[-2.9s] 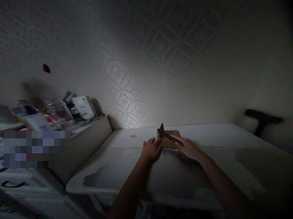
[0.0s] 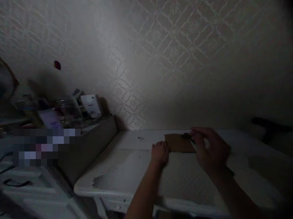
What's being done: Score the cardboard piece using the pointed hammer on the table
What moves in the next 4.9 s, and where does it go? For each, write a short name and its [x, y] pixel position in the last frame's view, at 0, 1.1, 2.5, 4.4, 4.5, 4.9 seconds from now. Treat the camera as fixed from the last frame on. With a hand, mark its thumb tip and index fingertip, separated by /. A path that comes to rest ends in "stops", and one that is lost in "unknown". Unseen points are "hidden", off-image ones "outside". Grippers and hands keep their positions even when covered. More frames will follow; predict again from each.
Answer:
pointed hammer with dark handle: [193, 141] [193, 141] [193, 141] [193, 141] [193, 141] [206, 146]
small metal nail: hidden hidden [163, 139] [170, 142] hidden hidden
left hand: [168, 146]/[166, 143] [137, 138]/[139, 138] [168, 138]/[168, 138] [171, 143]/[171, 141] stops
right hand: [186, 135]/[183, 128] [177, 145]/[175, 143] [176, 145]/[173, 142] [179, 143]/[176, 140] [185, 140]/[183, 137] [197, 146]/[197, 145]

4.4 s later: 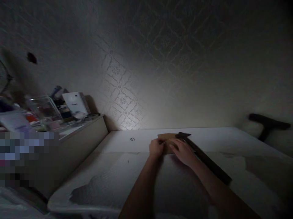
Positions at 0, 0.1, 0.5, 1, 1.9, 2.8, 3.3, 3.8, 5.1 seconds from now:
pointed hammer with dark handle: [204, 156] [204, 156] [199, 150] [198, 146] [194, 148] stops
right hand: [172, 144]/[169, 140] [179, 140]/[177, 137] [192, 146]/[192, 144] [188, 141]/[186, 136] [184, 143]/[180, 137] [184, 145]/[177, 137] stops

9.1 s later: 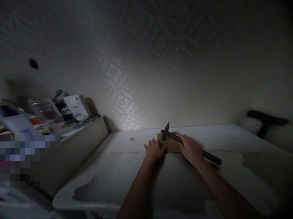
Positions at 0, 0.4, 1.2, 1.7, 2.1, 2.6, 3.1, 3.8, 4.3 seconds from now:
pointed hammer with dark handle: [189, 145] [189, 145] [194, 147] [203, 150] stops
right hand: [181, 143]/[176, 136] [181, 143]/[176, 137] [184, 141]/[182, 136] [194, 143]/[192, 139] [194, 144]/[192, 141] [174, 145]/[172, 140] stops

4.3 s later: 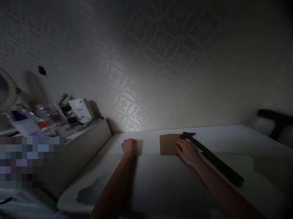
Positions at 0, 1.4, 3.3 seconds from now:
left hand: [135, 142]/[135, 143] [166, 142]/[167, 142] [167, 143]/[168, 143]
right hand: [177, 146]/[175, 143] [177, 146]/[175, 144] [196, 141]/[196, 138]

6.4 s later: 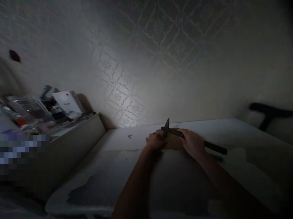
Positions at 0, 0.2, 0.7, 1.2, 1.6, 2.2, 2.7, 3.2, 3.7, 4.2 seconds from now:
left hand: [166, 143]/[164, 140] [166, 141]/[164, 139] [164, 140]/[163, 139] [164, 140]/[163, 139] [165, 143]/[160, 136] stops

